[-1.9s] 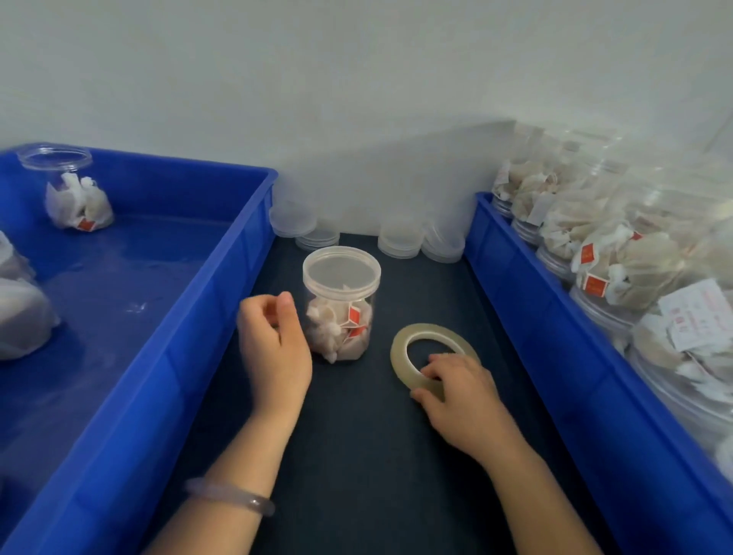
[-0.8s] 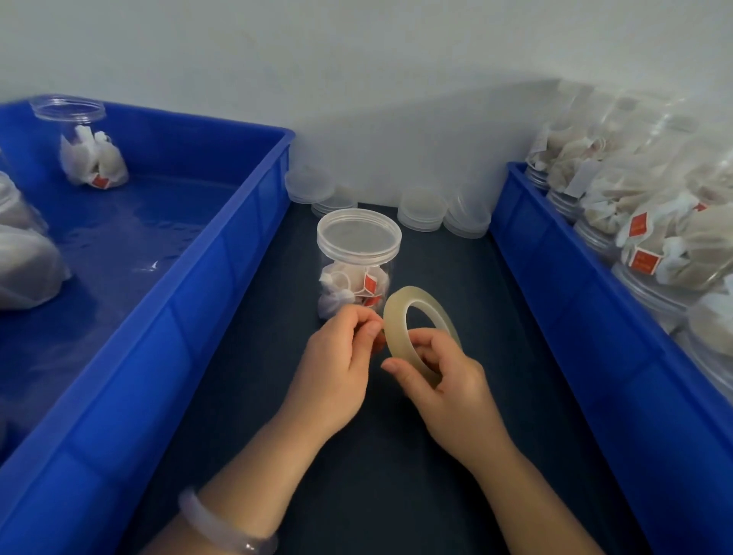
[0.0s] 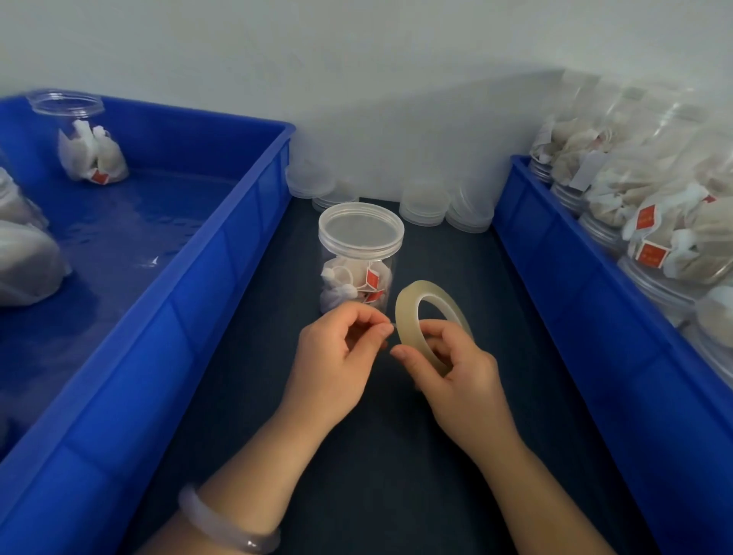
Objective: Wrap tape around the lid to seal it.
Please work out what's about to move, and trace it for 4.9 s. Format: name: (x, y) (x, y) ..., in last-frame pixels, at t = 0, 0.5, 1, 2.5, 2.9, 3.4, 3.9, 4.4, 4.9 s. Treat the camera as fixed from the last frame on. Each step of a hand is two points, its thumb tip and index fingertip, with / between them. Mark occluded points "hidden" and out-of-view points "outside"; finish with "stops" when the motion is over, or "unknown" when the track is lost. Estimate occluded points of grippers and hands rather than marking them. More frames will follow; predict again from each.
roll of clear tape: (434, 327) (425, 308) hidden (431, 304) (430, 304) (443, 315) (439, 261) (456, 278) (475, 296)
clear plastic cup of tea bags: (359, 263) (359, 263) (359, 263) (369, 265) (368, 265) (358, 269) (363, 282) (365, 284) (386, 297)
left hand: (387, 327)/(390, 325) (381, 318)/(388, 320) (328, 291)/(338, 298) (412, 277)/(362, 223) (403, 265)/(357, 224) (384, 248)/(350, 195) (386, 235)/(350, 182) (381, 232)/(357, 187) (399, 242)/(387, 223)
right hand: (398, 355)/(402, 325) (402, 322)/(396, 318) (429, 283)/(425, 286) (392, 251)/(409, 276) (394, 248)/(399, 266) (401, 258)/(404, 276) (416, 234)/(409, 226) (420, 226)/(405, 226) (427, 234)/(395, 223)

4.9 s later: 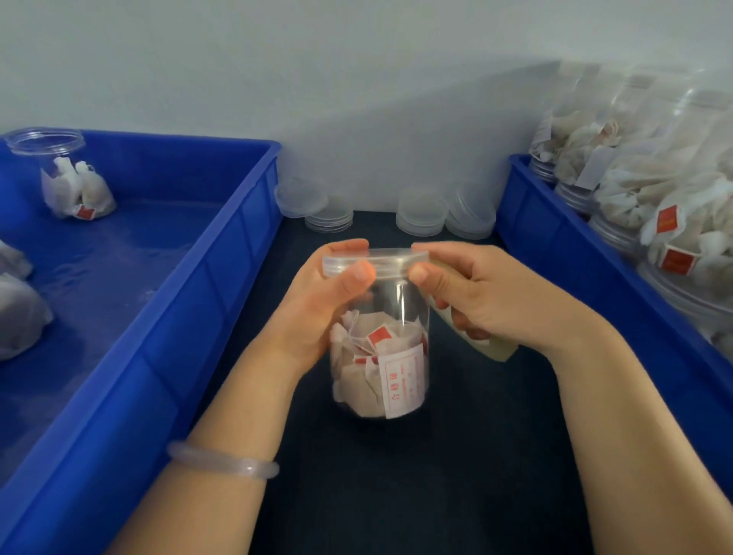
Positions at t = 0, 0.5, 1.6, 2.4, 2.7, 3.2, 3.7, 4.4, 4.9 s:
roll of clear tape: (479, 327) (455, 308) (489, 306) (447, 285) (444, 289) (460, 310) (433, 297) (466, 313) (456, 316)
clear plastic cup of tea bags: (379, 333) (365, 316) (386, 322) (361, 326) (363, 330) (363, 312) (352, 326) (365, 334) (377, 321)
left hand: (384, 280)/(377, 245) (413, 289)/(338, 217) (396, 265)/(365, 223) (388, 284)/(362, 229) (391, 279)/(375, 233) (415, 289)/(349, 204) (400, 298)/(354, 233) (385, 296)/(365, 237) (405, 316)/(360, 208)
right hand: (417, 264)/(385, 246) (392, 305)/(382, 237) (427, 278)/(403, 232) (415, 298)/(398, 258) (416, 301)/(385, 259) (391, 291)/(380, 270) (397, 312)/(377, 264) (402, 312)/(375, 247) (389, 315)/(377, 254)

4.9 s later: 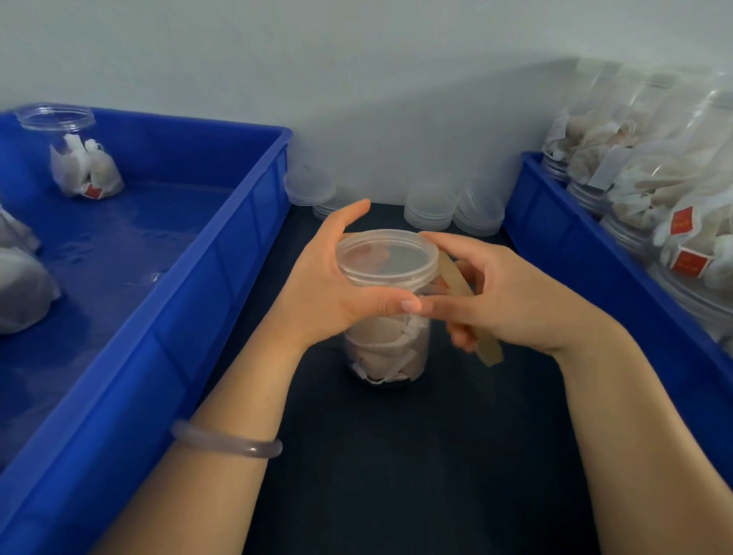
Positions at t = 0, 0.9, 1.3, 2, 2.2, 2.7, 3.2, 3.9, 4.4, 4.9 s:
roll of clear tape: (467, 307) (453, 281) (459, 286) (449, 288) (436, 291) (447, 298) (452, 290) (451, 309) (462, 298) (466, 314)
clear plastic cup of tea bags: (387, 309) (372, 317) (371, 309) (363, 318) (353, 321) (359, 318) (370, 319) (367, 325) (363, 332) (376, 315)
left hand: (417, 304)/(374, 196) (411, 299)/(359, 193) (430, 298)/(364, 175) (407, 309)/(367, 194) (389, 313)/(369, 201) (428, 329)/(392, 190) (410, 325)/(392, 207) (415, 330)/(410, 218) (408, 332)/(401, 260) (419, 259)/(400, 238)
right hand: (400, 303)/(391, 242) (399, 273)/(393, 245) (398, 293)/(385, 253) (399, 285)/(387, 245) (382, 299)/(383, 248) (399, 299)/(379, 252) (404, 298)/(395, 240) (410, 324)/(388, 261) (397, 335)/(393, 268) (416, 291)/(439, 274)

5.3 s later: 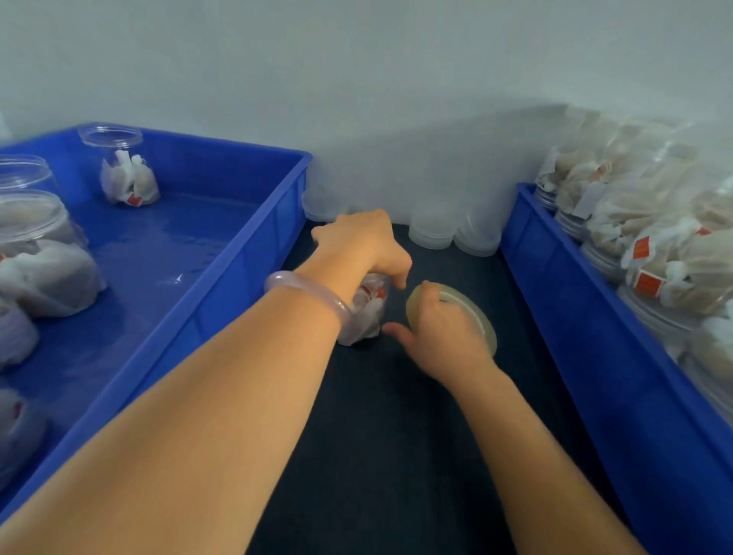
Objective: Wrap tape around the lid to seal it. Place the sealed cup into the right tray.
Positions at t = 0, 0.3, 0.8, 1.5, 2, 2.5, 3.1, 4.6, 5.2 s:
roll of clear tape: (452, 323) (439, 331) stops
clear plastic cup of tea bags: (366, 295) (362, 287) (367, 295) (369, 295) (373, 302) (366, 306) (375, 316) outside hidden
left hand: (409, 285)/(383, 246) (352, 198)/(361, 212) (318, 239)/(358, 248) (321, 245)/(356, 245) (344, 246)/(354, 225) (332, 207)/(359, 214) (363, 233)/(384, 237) outside unknown
right hand: (387, 320)/(427, 280) (373, 346)/(405, 324) (393, 284)/(407, 251) (407, 281)/(402, 280) (423, 220)/(389, 230) (429, 217)/(411, 228) (406, 241)/(397, 259) outside unknown

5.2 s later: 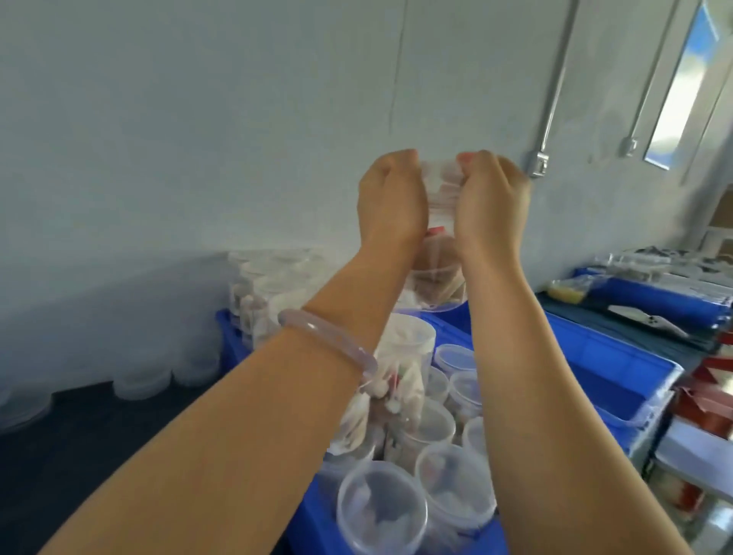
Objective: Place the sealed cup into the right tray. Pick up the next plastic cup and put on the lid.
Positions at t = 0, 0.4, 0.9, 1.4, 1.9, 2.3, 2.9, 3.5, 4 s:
clear plastic cup of tea bags: (439, 237) (459, 293) (441, 347) (435, 351) (435, 366) hidden hidden hidden hidden
clear plastic cup of tea bags: outside outside outside outside outside outside outside outside (11, 462)
left hand: (410, 171)/(427, 173) (447, 247)/(453, 257) (433, 302)/(420, 301) (426, 320)/(408, 295) (392, 311)/(388, 296) (285, 222)/(293, 197) outside outside outside
right hand: (467, 164)/(448, 182) (480, 243)/(470, 242) (453, 307)/(442, 298) (452, 309)/(443, 307) (412, 308)/(392, 317) (287, 218)/(283, 235) outside outside outside/(22, 390)

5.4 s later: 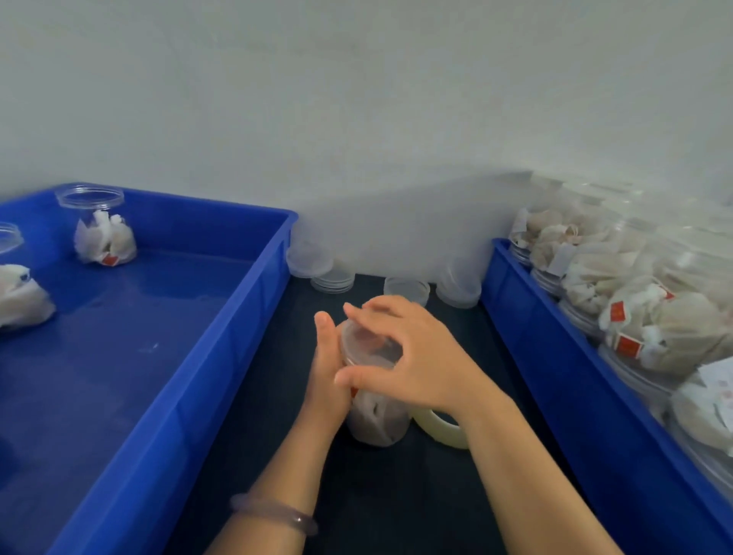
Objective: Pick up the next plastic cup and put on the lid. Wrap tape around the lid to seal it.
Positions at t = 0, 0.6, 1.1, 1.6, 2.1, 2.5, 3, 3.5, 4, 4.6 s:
roll of clear tape: (450, 418) (450, 418) (450, 418) (450, 418) (427, 405) (427, 416) (424, 422) (428, 414) (455, 349) (429, 353)
clear plastic cup of tea bags: (377, 389) (382, 390) (381, 396) (363, 367) (362, 364) (362, 364) (362, 364) (362, 364) (362, 364) (368, 361)
clear plastic lid: (372, 340) (377, 341) (383, 349) (364, 327) stops
left hand: (337, 306)/(384, 316) (327, 325)/(380, 358) (334, 327)/(389, 353) (308, 323)/(344, 329) (411, 430)/(411, 378) (391, 414)/(394, 403) (389, 416)/(394, 414) (400, 424)/(390, 427) (376, 364)/(354, 360) (413, 374)/(352, 316)
right hand: (335, 373)/(337, 305) (332, 344)/(354, 302) (347, 389)/(358, 320) (398, 372)/(423, 341) (416, 420)/(401, 399) (402, 441)/(391, 413) (393, 446)/(388, 421) (396, 436)/(388, 398) (427, 357)/(428, 366) (392, 354)/(394, 365)

